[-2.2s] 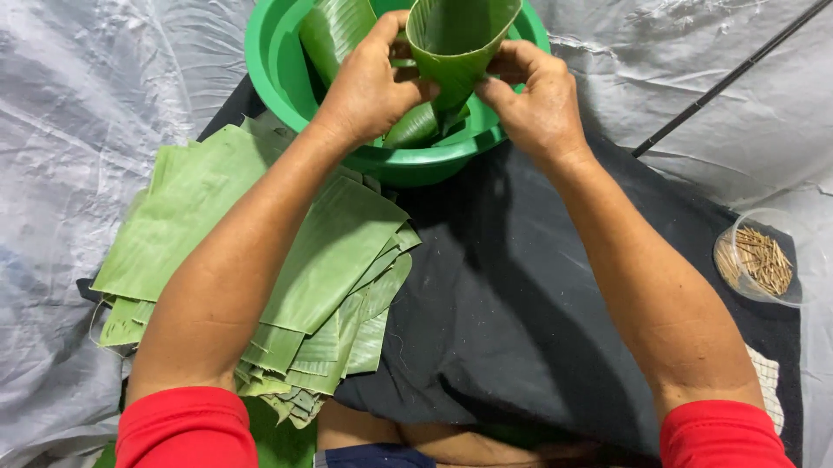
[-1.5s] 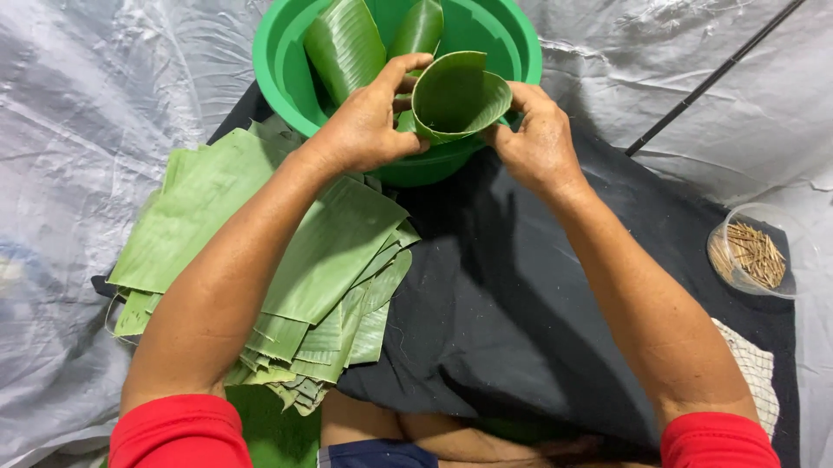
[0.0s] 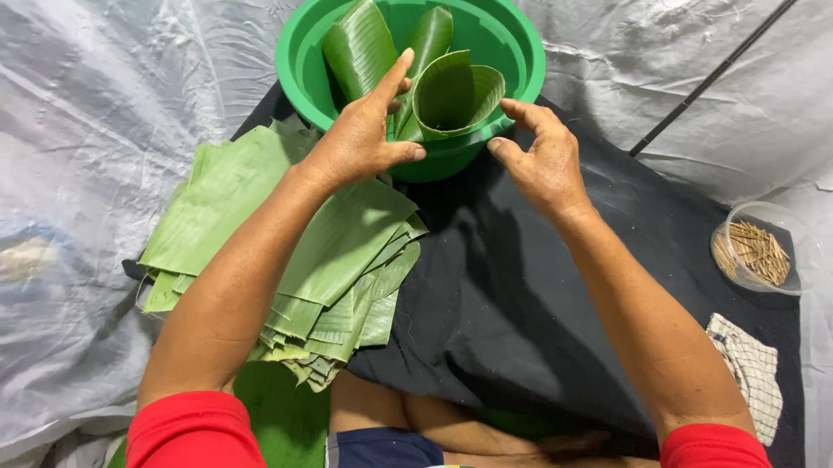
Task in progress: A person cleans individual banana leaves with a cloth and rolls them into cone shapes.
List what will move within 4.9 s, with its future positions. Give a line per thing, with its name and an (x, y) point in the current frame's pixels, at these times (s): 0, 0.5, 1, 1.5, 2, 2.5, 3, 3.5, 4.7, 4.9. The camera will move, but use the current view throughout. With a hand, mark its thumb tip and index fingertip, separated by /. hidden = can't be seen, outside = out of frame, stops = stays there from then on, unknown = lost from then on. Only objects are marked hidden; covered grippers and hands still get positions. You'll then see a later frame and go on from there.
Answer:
flat banana leaf sheet: (323, 221) (323, 221) (323, 221) (283, 215) (283, 219) (383, 257) (569, 310) (596, 327) (609, 297) (603, 324)
white checked cloth: (751, 374) (751, 374) (751, 374) (751, 374) (751, 374) (751, 374) (751, 374) (740, 364) (598, 319) (663, 328)
left hand: (414, 161)/(407, 53) (354, 171)/(332, 100) (265, 202)/(232, 171) (259, 212)/(207, 160) (200, 196)/(199, 183) (287, 239)/(286, 221) (471, 295)/(473, 271) (495, 297)/(497, 263) (504, 267)/(523, 256) (504, 270)/(522, 261)
right hand: (500, 147)/(505, 104) (459, 185)/(462, 158) (383, 249)/(392, 239) (369, 248)/(378, 246) (372, 253)/(378, 253) (468, 276)/(476, 268) (641, 343)/(652, 336) (692, 354)/(715, 351) (572, 335)/(577, 310) (635, 341)/(643, 317)

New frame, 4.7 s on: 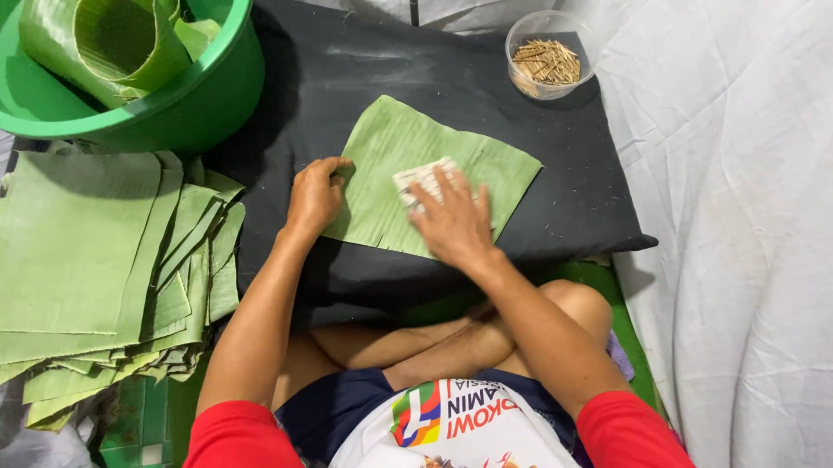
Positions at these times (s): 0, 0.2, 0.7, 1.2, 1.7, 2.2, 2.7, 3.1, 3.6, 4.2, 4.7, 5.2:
flat banana leaf sheet: (423, 161) (429, 187) (423, 191) (439, 165) (419, 190) (412, 189) (460, 181) (455, 161) (435, 190) (451, 180) (436, 185) (424, 194)
white checked cloth: (429, 186) (494, 167) (505, 168) (407, 188) (470, 155) (467, 157) (397, 167) (408, 156) (474, 144) (375, 151) (474, 118) (483, 133)
left hand: (339, 182)/(351, 164) (340, 185)/(351, 168) (365, 206)/(357, 184) (385, 238)/(359, 198) (372, 230)/(342, 190) (338, 187)/(338, 167) (374, 140)/(376, 98) (374, 182)/(357, 154) (384, 203)/(357, 153) stops
right hand: (415, 212)/(414, 188) (477, 190)/(476, 167) (484, 184)/(486, 160) (401, 203)/(396, 184) (458, 169)/(458, 150) (462, 162)/(462, 146) (388, 192)/(383, 165) (404, 183)/(405, 155) (466, 160)/(469, 135) (372, 174)/(371, 148) (464, 134)/(472, 111) (392, 140)/(379, 116)

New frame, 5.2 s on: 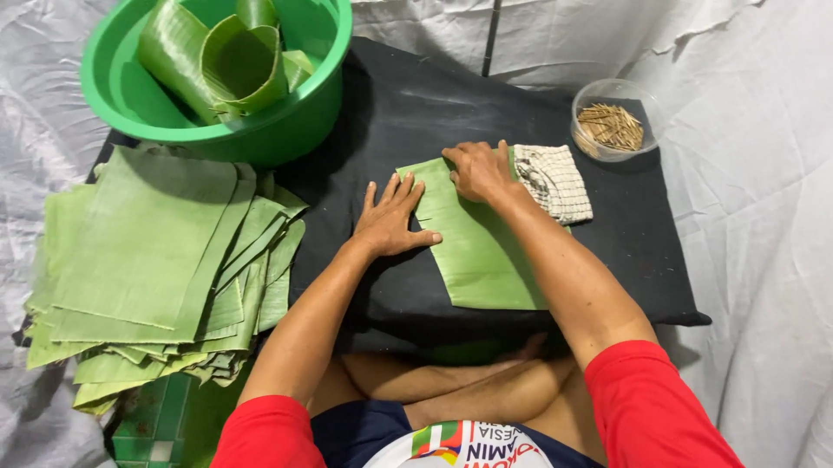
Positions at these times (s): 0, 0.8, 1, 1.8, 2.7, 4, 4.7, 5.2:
flat banana leaf sheet: (479, 231) (486, 233) (488, 229) (483, 228) (475, 230) (496, 224) (496, 187) (499, 179)
white checked cloth: (552, 182) (552, 182) (549, 173) (505, 163) (491, 183) (540, 212) (519, 202) (495, 208)
left hand: (443, 238)/(419, 185) (444, 240)/(421, 187) (444, 241)/(421, 187) (444, 239)/(421, 185) (444, 237)/(422, 184) (450, 230)/(424, 179) (427, 148)/(424, 139) (457, 246)/(445, 190)
right hand: (456, 175)/(447, 152) (486, 170)/(490, 139) (521, 187)/(533, 155) (492, 169)/(495, 147) (476, 193)/(479, 173) (520, 220)/(526, 198) (501, 206)/(501, 189) (463, 225)/(470, 199)

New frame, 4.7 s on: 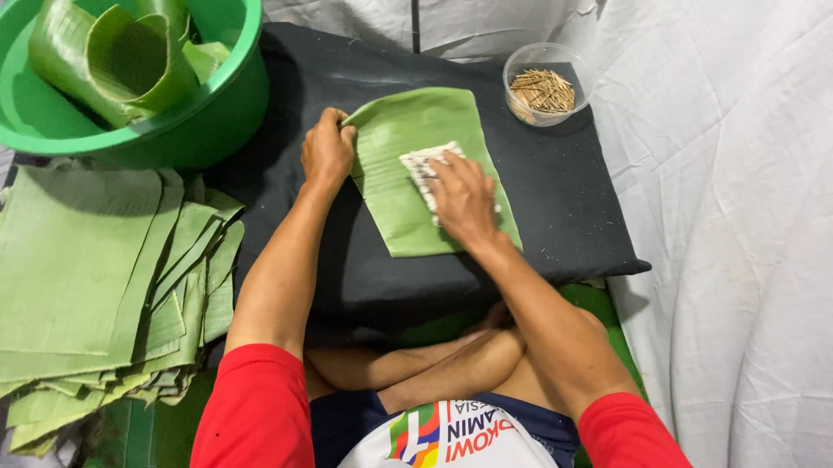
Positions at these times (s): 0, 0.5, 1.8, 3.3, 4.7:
white checked cloth: (437, 173) (415, 182) (465, 180) (411, 217) (445, 192)
left hand: (352, 131)/(349, 122) (394, 227)/(376, 171) unknown
right hand: (432, 181)/(430, 164) (399, 205)/(402, 177) (449, 191)/(454, 170) (401, 235)/(400, 211) (433, 209)/(436, 185)

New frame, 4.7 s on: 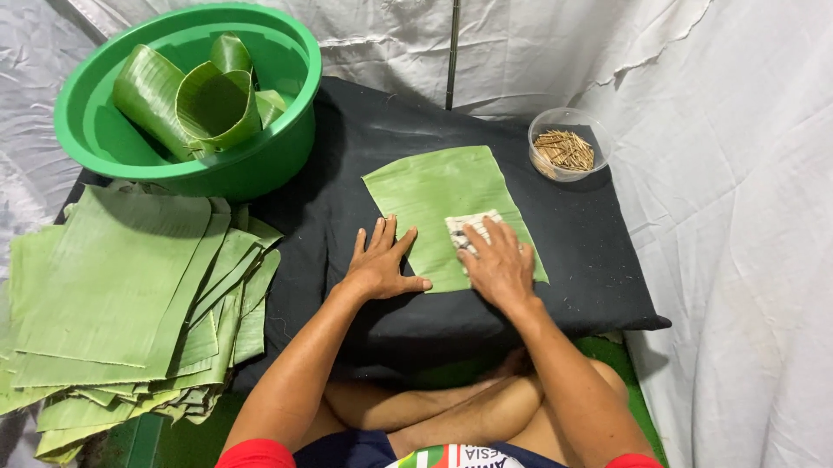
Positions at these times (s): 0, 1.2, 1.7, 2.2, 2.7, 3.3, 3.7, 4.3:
flat banana leaf sheet: (453, 208) (447, 216) (479, 212) (444, 218) (463, 215) (443, 220) (461, 211) (439, 221)
white checked cloth: (478, 237) (490, 206) (425, 203) (470, 187) (401, 191) (474, 162) (397, 183) (475, 159)
right hand: (462, 252)/(467, 229) (479, 216)/(480, 198) (417, 210)/(416, 192) (459, 195)/(461, 177) (394, 201)/(392, 185) (461, 168)/(463, 152) (389, 193)/(386, 178) (462, 163)/(465, 148)

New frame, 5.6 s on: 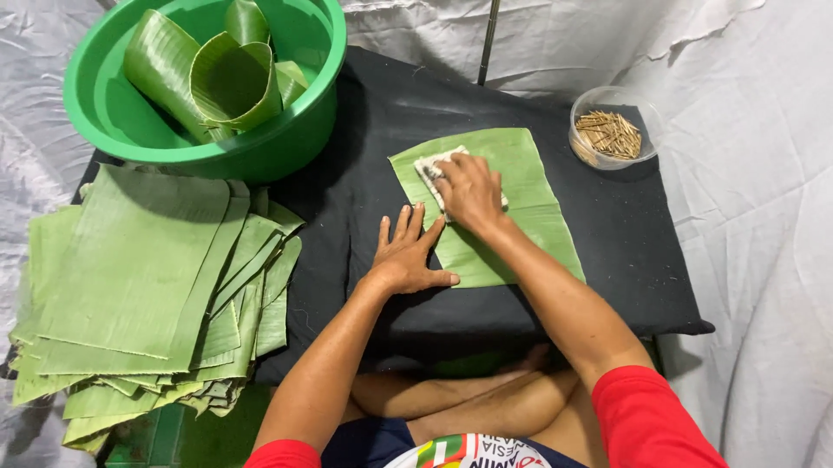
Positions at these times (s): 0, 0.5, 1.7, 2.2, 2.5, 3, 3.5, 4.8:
flat banana leaf sheet: (510, 205) (479, 210) (482, 180) (478, 202) (487, 207) (495, 197) (493, 199) (495, 206)
white checked cloth: (449, 174) (500, 158) (484, 209) (514, 210) (548, 209) (481, 235) (507, 236) (591, 248)
left hand: (459, 278)/(440, 219) (460, 280)/(442, 220) (459, 278)/(441, 218) (460, 277)/(441, 217) (462, 277)/(442, 217) (461, 277)/(441, 219) (462, 278)/(443, 217) (437, 196)/(432, 186)
right hand: (440, 181)/(439, 166) (487, 164)/(490, 148) (481, 211)/(480, 196) (503, 219)/(505, 200) (534, 214)/(540, 198) (468, 249)/(472, 229) (497, 243)/(500, 224) (574, 255)/(582, 237)

